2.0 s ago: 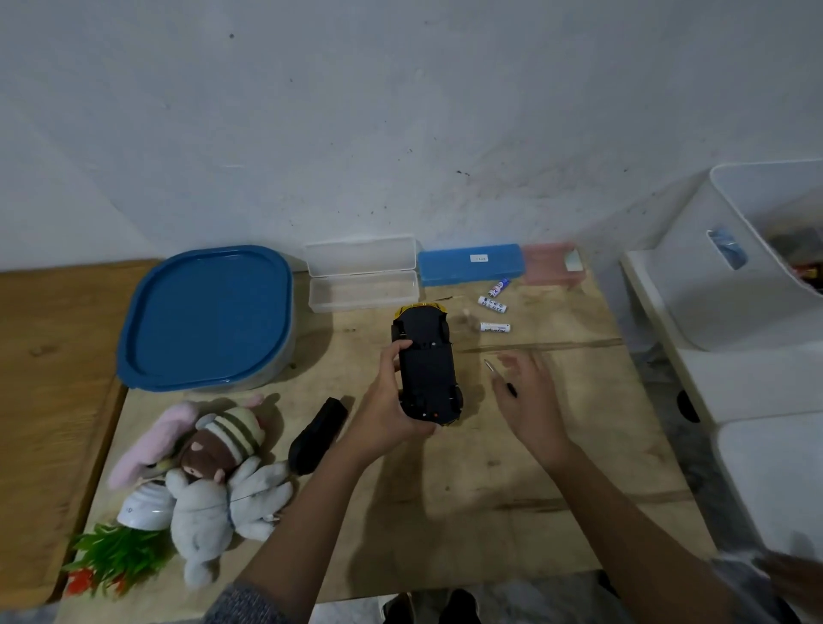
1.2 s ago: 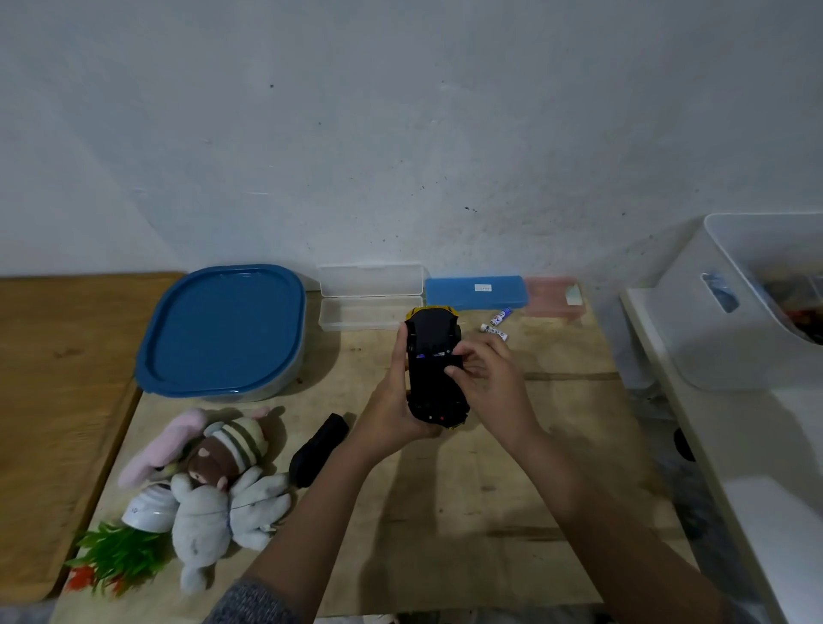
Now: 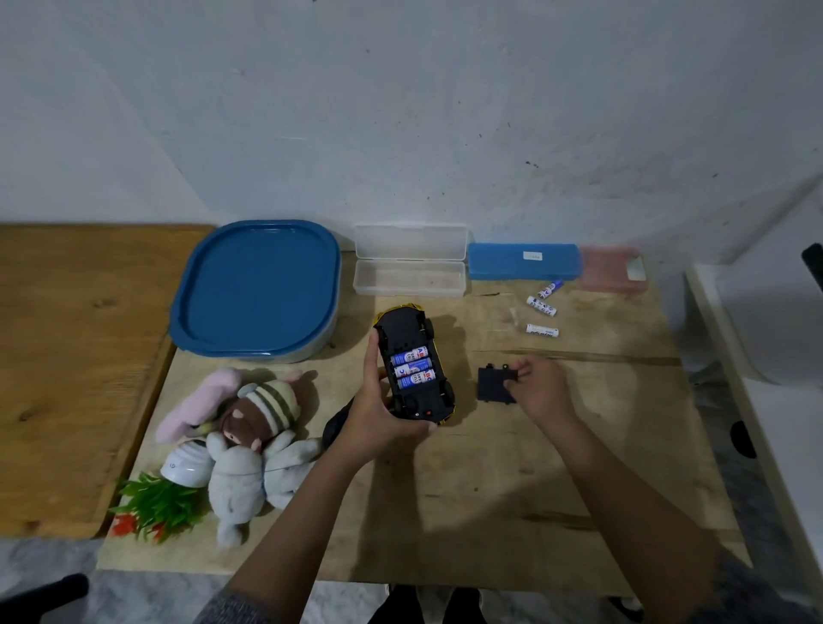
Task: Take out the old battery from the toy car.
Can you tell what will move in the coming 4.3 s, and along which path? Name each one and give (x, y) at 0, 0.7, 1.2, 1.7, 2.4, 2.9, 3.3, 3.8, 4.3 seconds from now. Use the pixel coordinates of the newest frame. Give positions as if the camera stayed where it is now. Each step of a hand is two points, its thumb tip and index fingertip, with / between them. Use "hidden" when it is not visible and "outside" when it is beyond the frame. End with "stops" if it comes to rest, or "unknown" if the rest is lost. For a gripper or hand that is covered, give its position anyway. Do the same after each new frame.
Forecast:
gold toy car: (413, 364) (472, 301) (491, 231) (485, 227) (478, 232) (474, 245) (472, 248) (477, 239) (481, 245)
blue and white battery: (409, 355) (471, 290) (488, 224) (481, 219) (479, 223) (478, 238) hidden hidden hidden
blue and white battery: (413, 367) (471, 306) (489, 242) (485, 238) (475, 242) (470, 256) (470, 256) (478, 252) (485, 259)
blue and white battery: (415, 380) (473, 321) (491, 260) (488, 257) (478, 260) (474, 272) (471, 274) hidden hidden
left hand: (434, 428)/(375, 326) (488, 382)/(433, 245) (516, 323)/(438, 167) (513, 320)/(437, 157) (505, 324)/(427, 166) (497, 333)/(430, 182) (492, 339)/(424, 187) (501, 333)/(432, 171) (505, 340)/(437, 181)
right hand: (510, 384)/(510, 372) (494, 288)/(505, 269) (537, 233)/(539, 197) (524, 226)/(513, 202) (511, 227)/(523, 195) (494, 238)/(503, 228) (525, 197)/(537, 204) (453, 255)/(491, 239) (460, 257)/(504, 251)

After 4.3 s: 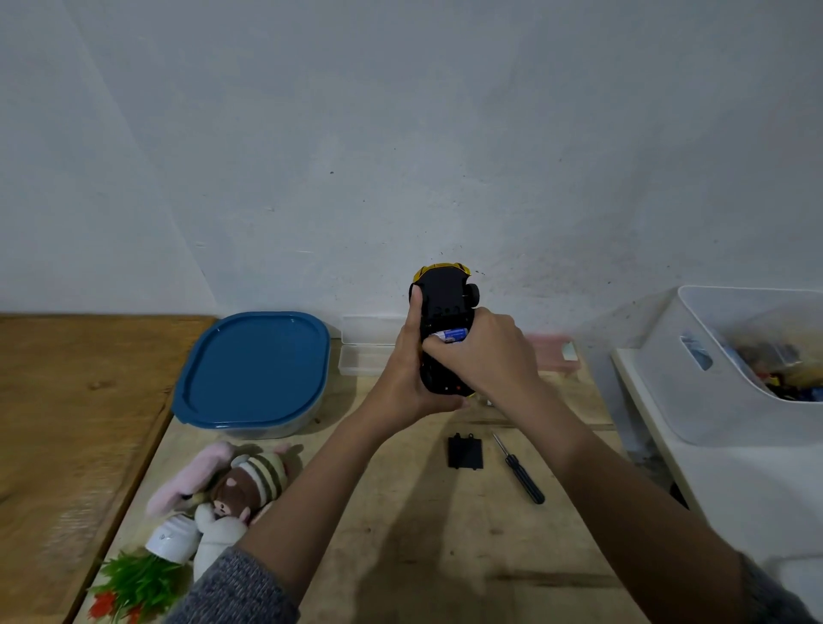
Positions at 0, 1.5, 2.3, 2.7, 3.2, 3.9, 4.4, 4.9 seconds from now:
gold toy car: (445, 325) (417, 304) (424, 299) (421, 300) (432, 307) (429, 318) (416, 343) (408, 370)
blue and white battery: (449, 336) hidden (486, 311) (481, 324) (478, 325) hidden hidden hidden
blue and white battery: hidden (425, 325) (430, 320) (428, 319) (439, 325) (511, 321) (493, 379) (528, 407)
left hand: (466, 396)/(415, 284) (456, 368)/(386, 273) (457, 368)/(388, 271) (455, 367)/(384, 268) (454, 376)/(396, 269) (451, 386)/(391, 276) (432, 409)/(379, 303) (422, 431)/(372, 338)
right hand: (431, 334)/(462, 331) (454, 329)/(447, 307) (464, 310)/(453, 317) (453, 319)/(448, 312) (445, 328)/(441, 313) (505, 311)/(515, 322) (487, 343)/(485, 352) (524, 365)/(520, 393)

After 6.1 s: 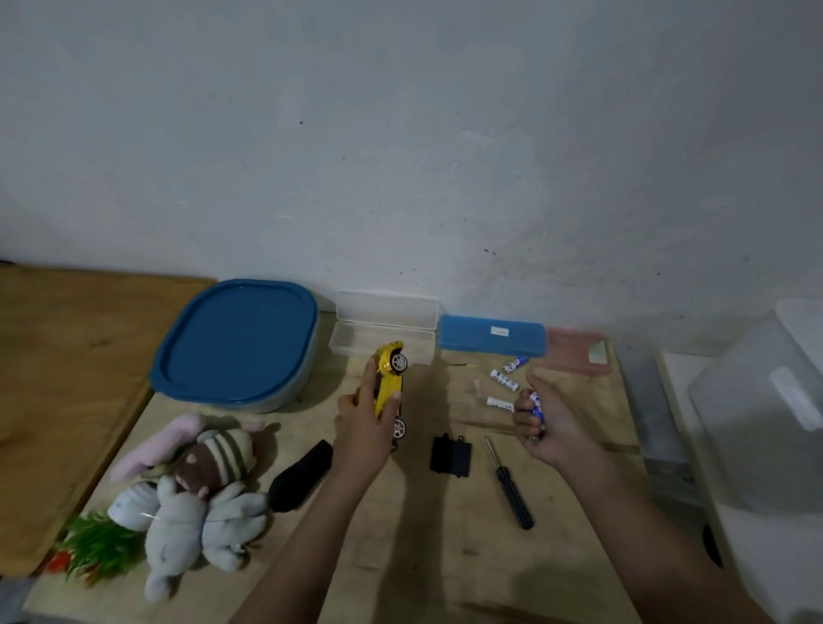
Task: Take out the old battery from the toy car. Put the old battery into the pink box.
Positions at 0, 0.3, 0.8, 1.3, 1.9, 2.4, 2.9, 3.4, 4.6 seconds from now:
gold toy car: (388, 390) (386, 404) (388, 417) (377, 415) stops
blue and white battery: (536, 410) (542, 418) (551, 433) (610, 369) (583, 362) (563, 356) (607, 338) (557, 359) (578, 361)
left hand: (400, 388)/(376, 355) (405, 414)/(382, 379) (413, 438)/(394, 395) (551, 354)/(549, 321) (557, 358)/(562, 327) (558, 354)/(564, 323) (558, 331)/(568, 323) (561, 323)/(574, 323) (560, 363)/(574, 337)
right hand: (523, 372)/(529, 397) (534, 374)/(534, 406) (533, 408)/(542, 419) (602, 364)/(596, 368) (583, 382)/(582, 378) (572, 347)/(572, 347) (590, 328)/(589, 325) (550, 358)/(549, 350) (589, 376)/(587, 360)

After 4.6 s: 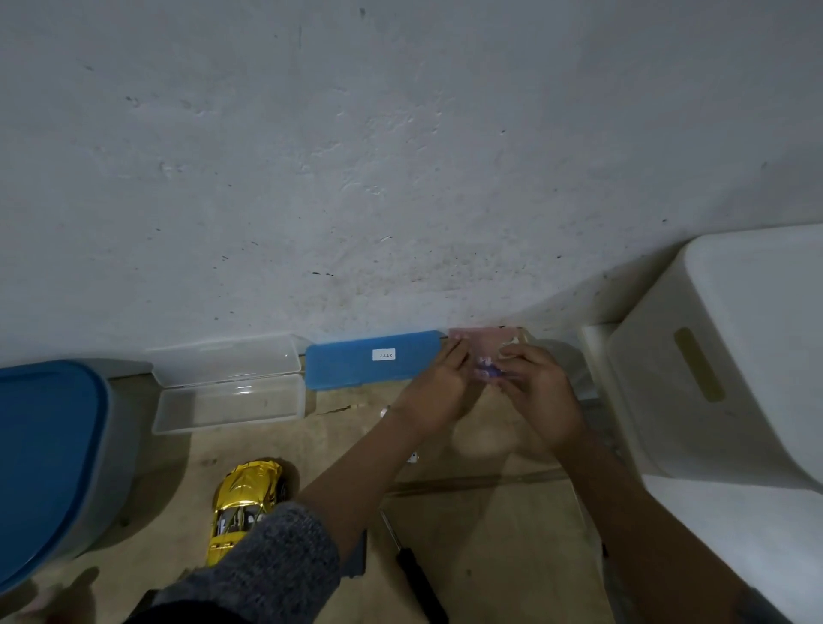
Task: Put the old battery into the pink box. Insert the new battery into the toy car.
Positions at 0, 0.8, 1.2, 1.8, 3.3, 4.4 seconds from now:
gold toy car: (243, 512) (269, 524) (273, 505) (245, 481) (146, 452) (146, 466)
white battery: (413, 458) (394, 458) (397, 462) (262, 520) outside outside
left hand: (463, 381)/(475, 342) (262, 500)/(223, 455) (285, 545)/(230, 477) (172, 498)/(162, 443) (105, 623)/outside (113, 608)/outside
right hand: (501, 385)/(497, 364) (413, 462)/(405, 444) (405, 470)/(398, 463) (267, 522)/(261, 533) (33, 504)/(64, 499) (60, 521)/(43, 552)

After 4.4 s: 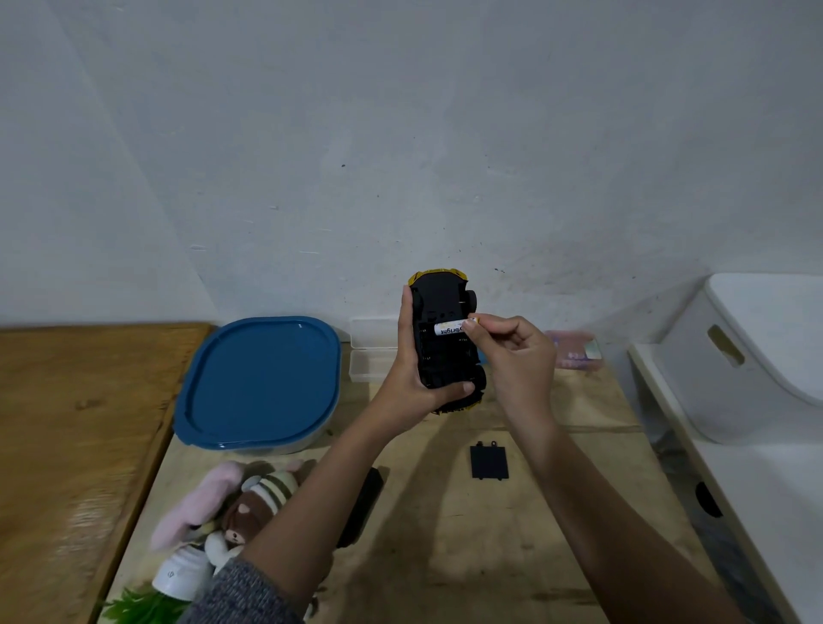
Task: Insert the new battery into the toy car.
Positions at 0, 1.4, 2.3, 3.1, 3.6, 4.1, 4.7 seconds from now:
gold toy car: (445, 340) (462, 385) (450, 387) (439, 366) (462, 369) stops
white battery: (451, 327) (458, 379) (448, 378) (426, 354) (453, 359) (460, 365) (461, 361)
blue and white battery: (523, 369) (523, 369) (519, 346) (424, 368) (454, 374) (460, 376) (462, 372)
white battery: (532, 370) (532, 370) (532, 370) (532, 370) (532, 370) (526, 364) (497, 350)
left hand: (464, 385)/(407, 289) (480, 427)/(438, 336) (469, 423)/(419, 351) (454, 411)/(410, 320) (473, 415)/(443, 322) (474, 407)/(439, 338) (482, 403)/(436, 335)
right hand: (469, 324)/(479, 326) (474, 376)/(484, 375) (519, 348)/(515, 342) (432, 371)/(424, 367) (455, 372)/(452, 371) (530, 376)/(526, 363) (495, 352)/(502, 339)

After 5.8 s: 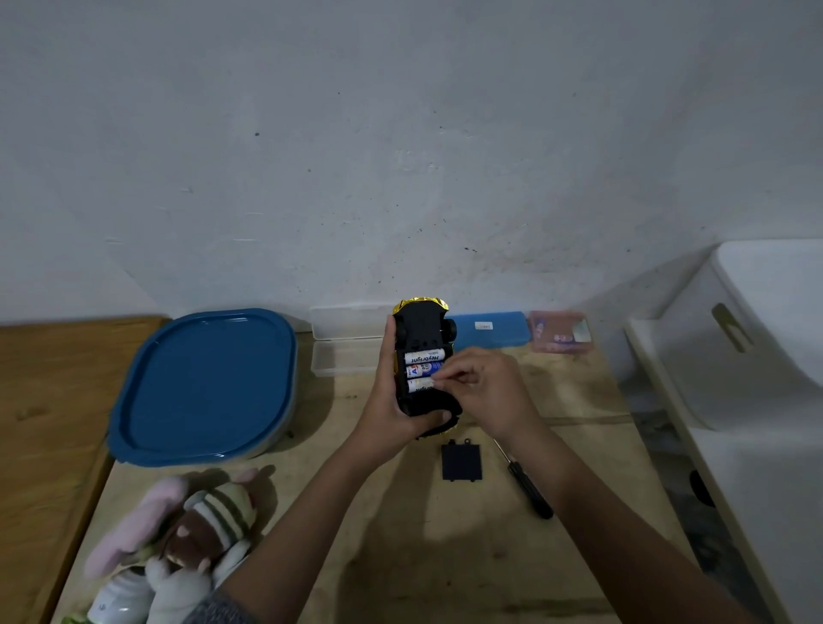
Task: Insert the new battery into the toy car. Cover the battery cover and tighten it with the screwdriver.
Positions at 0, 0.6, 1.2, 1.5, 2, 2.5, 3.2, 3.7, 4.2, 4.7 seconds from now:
gold toy car: (426, 367) (425, 385) (379, 404) (346, 417) (347, 406) (385, 401) (386, 409) (385, 402) (389, 403) (391, 401)
black battery cover: (462, 461) (462, 461) (462, 461) (457, 461) (456, 450) (392, 397) (386, 420) (387, 408) stops
white battery: (424, 356) (423, 375) (375, 388) (341, 402) (345, 394) (367, 390) hidden hidden hidden hidden
blue and white battery: (424, 369) (425, 389) (377, 402) (345, 416) (347, 408) (367, 405) hidden hidden hidden hidden
white battery: (424, 383) (419, 406) (379, 419) (345, 432) (346, 426) (381, 424) hidden hidden hidden hidden
left hand: (443, 415)/(394, 319) (441, 433)/(387, 334) (402, 457)/(342, 353) (376, 475)/(309, 369) (371, 465)/(311, 357) (398, 463)/(351, 345) (406, 472)/(349, 349) (406, 466)/(346, 342) (410, 467)/(350, 341) (414, 467)/(352, 338)
right hand: (433, 382)/(432, 373) (409, 404)/(432, 377) (448, 391)/(442, 386) (454, 469)/(454, 436) (456, 449)/(459, 443) (393, 385)/(389, 379) (381, 406)/(375, 399) (385, 399)/(385, 377) (399, 380)/(393, 377) (399, 379)/(393, 379)

